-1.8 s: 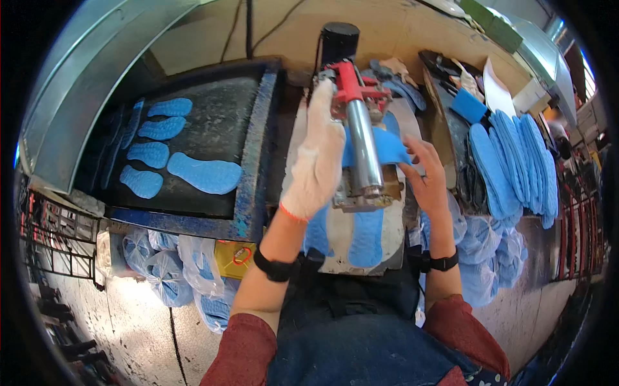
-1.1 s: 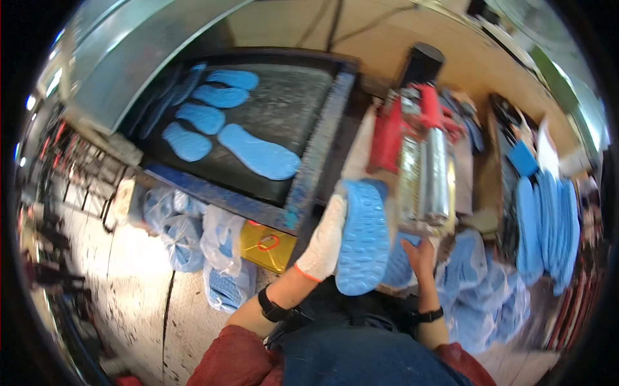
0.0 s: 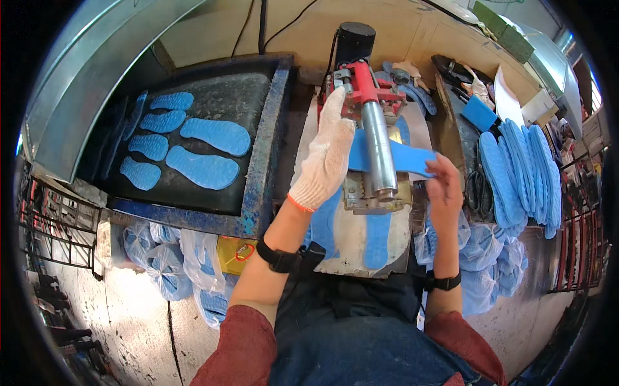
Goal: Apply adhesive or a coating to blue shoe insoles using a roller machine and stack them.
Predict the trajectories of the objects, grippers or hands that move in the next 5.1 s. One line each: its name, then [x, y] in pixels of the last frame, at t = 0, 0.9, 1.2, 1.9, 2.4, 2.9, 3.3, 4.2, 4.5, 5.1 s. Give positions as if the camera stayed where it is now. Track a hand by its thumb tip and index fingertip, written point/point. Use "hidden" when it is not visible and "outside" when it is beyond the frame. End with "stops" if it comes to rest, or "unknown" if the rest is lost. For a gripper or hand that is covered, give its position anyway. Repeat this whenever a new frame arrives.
blue textured insole: [392, 156] [225, 107] [221, 105] [193, 109] stops
blue textured insole: [326, 224] [349, 215] [429, 185] [357, 144] [275, 148] [200, 85] stops
blue textured insole: [377, 239] [377, 239] [377, 239] [377, 239] [373, 255] [379, 250] [352, 242] [350, 161] [321, 227] [421, 159]
left hand: [346, 123]/[340, 93] [227, 89]/[227, 89] [219, 80]/[207, 85] [309, 134]/[325, 118] [242, 118]/[264, 113] [207, 74]/[222, 72] [332, 217]/[330, 205] [331, 177]/[339, 154] [307, 224]/[322, 186] [316, 196]/[311, 145]
right hand: [428, 179]/[437, 158] [373, 203]/[372, 195] [434, 192]/[435, 180] [394, 205]/[400, 194] [371, 222]/[375, 211] [379, 226]/[384, 217] [351, 222]/[353, 208] [380, 222]/[379, 216] [371, 247]/[363, 234] [437, 182]/[432, 158]

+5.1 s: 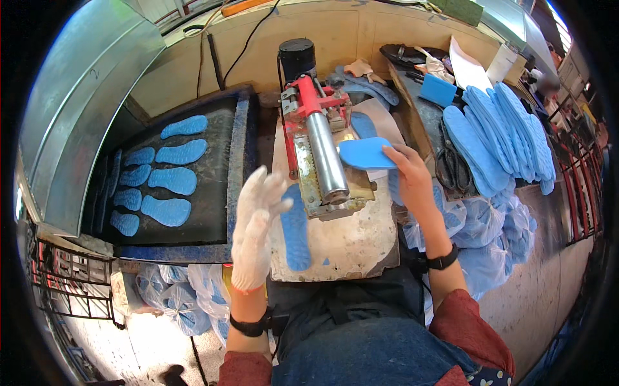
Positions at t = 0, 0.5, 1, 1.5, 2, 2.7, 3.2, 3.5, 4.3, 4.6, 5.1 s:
blue textured insole: [372, 153] [318, 161] [271, 248] [207, 187] [191, 193] [191, 193] [191, 193] [191, 193] [191, 193] [191, 193] hidden
blue textured insole: [295, 228] [295, 228] [293, 201] [316, 223] [352, 149] [289, 229] [229, 133] [225, 133] [211, 130] [211, 130] hidden
left hand: [265, 211]/[260, 169] [277, 177]/[280, 147] [227, 212]/[261, 206] [195, 154]/[202, 166] [275, 142]/[280, 109] [251, 211]/[277, 200] [205, 113]/[221, 116] [206, 98]/[204, 110] [244, 153]/[237, 150] [260, 190]/[255, 184] [349, 224]/[350, 216]
right hand: [401, 170]/[387, 149] [405, 192]/[403, 182] [301, 237]/[307, 204] [325, 226]/[328, 217] [373, 163]/[361, 145] [366, 220]/[365, 213] [365, 222]/[367, 208] [368, 223]/[374, 208] [355, 206]/[353, 199] [385, 206]/[384, 199] [413, 228]/[415, 225]

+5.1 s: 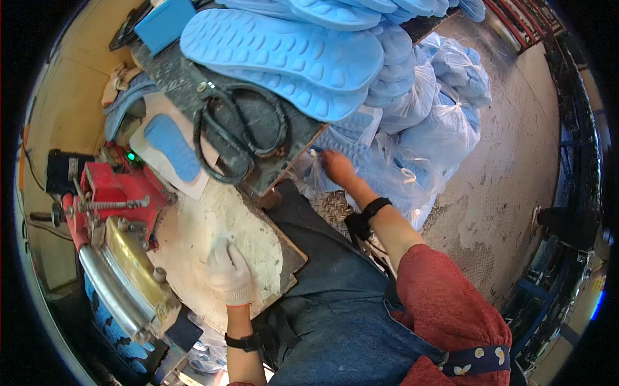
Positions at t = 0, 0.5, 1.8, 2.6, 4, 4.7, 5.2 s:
stack of blue insoles: hidden hidden hidden hidden hidden [290, 273] [275, 287]
left hand: [229, 249]/[224, 240] [226, 250]/[222, 240] [221, 258]/[217, 249] [232, 253]/[227, 246] [229, 252]/[223, 242] [275, 314]/[257, 282] [264, 311]/[241, 281]
right hand: [325, 158]/[325, 154] [360, 99]/[360, 87] unknown

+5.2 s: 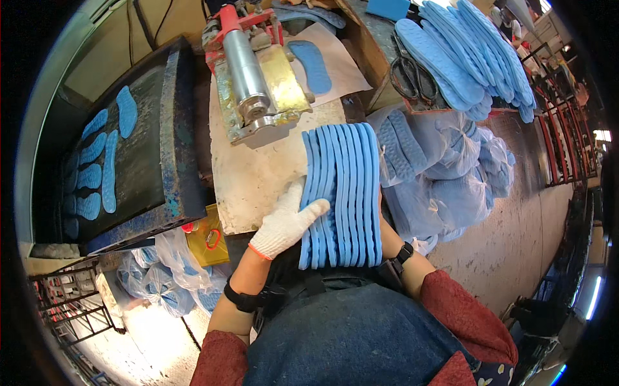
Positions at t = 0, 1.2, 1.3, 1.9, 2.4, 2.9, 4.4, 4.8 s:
stack of blue insoles: [340, 196] [279, 174] [282, 171] [255, 163] [247, 171] [260, 166] [241, 170] [241, 170]
stack of blue insoles: hidden [411, 148] [411, 148] [411, 148] [423, 150] [423, 159] [403, 216] [360, 163]
left hand: [327, 204]/[307, 180] [257, 162]/[253, 136] [265, 165]/[262, 140] [238, 177]/[236, 150] [234, 174]/[232, 148] [246, 171]/[245, 145] [387, 237]/[413, 183] [346, 146]/[354, 144]
right hand: [374, 175]/[345, 171] [279, 144]/[281, 131] [286, 143]/[284, 134] [389, 146]/[398, 146] [391, 154]/[395, 148] [396, 155]/[397, 144] [446, 210]/[435, 193] [377, 155]/[367, 147]

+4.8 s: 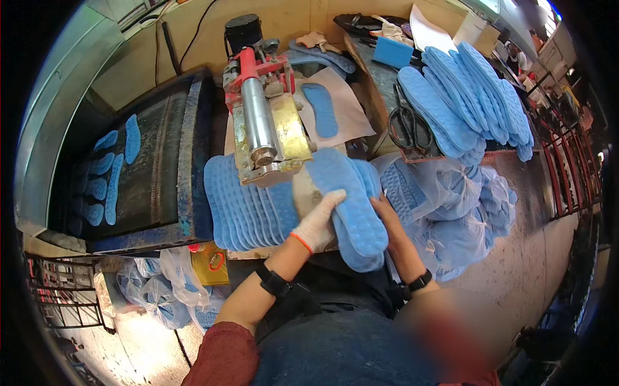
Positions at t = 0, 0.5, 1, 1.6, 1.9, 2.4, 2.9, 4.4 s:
stack of blue insoles: [350, 207] [340, 181] [332, 176] [334, 181] [333, 183] [333, 201] stops
blue textured insole: hidden hidden hidden hidden hidden [348, 176] [298, 126] [139, 202]
left hand: [343, 190]/[352, 187] [322, 185]/[303, 173] unknown
right hand: [372, 199]/[365, 189] [363, 178]/[364, 172] [356, 178]/[342, 163] [337, 169]/[350, 163] [342, 169]/[330, 156] [335, 185]/[334, 177] [314, 133]/[292, 106] [329, 105]/[304, 93]

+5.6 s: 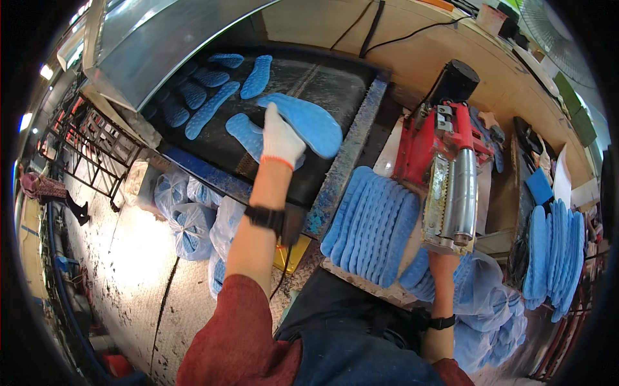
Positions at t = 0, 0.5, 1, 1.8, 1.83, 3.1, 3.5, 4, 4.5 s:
blue textured insole: hidden [480, 202] [450, 192] [309, 89] [307, 87] [293, 84] stops
blue textured insole: hidden hidden hidden hidden hidden [387, 221] [311, 69] [322, 68] [322, 68]
left hand: [300, 107]/[299, 99] [364, 113]/[368, 99] [412, 169]/[418, 148] [289, 76]/[297, 76] [282, 73]/[296, 74] [367, 180]/[395, 191] [288, 58]/[307, 59] [358, 82]/[360, 80] [387, 229]/[392, 206]
right hand: [433, 241]/[441, 231] [499, 228]/[503, 209] [461, 246]/[460, 240] [450, 241]/[450, 230] [454, 242]/[455, 230] [434, 255]/[448, 241] [434, 253]/[448, 238] [434, 258]/[444, 245] [460, 257]/[474, 261]

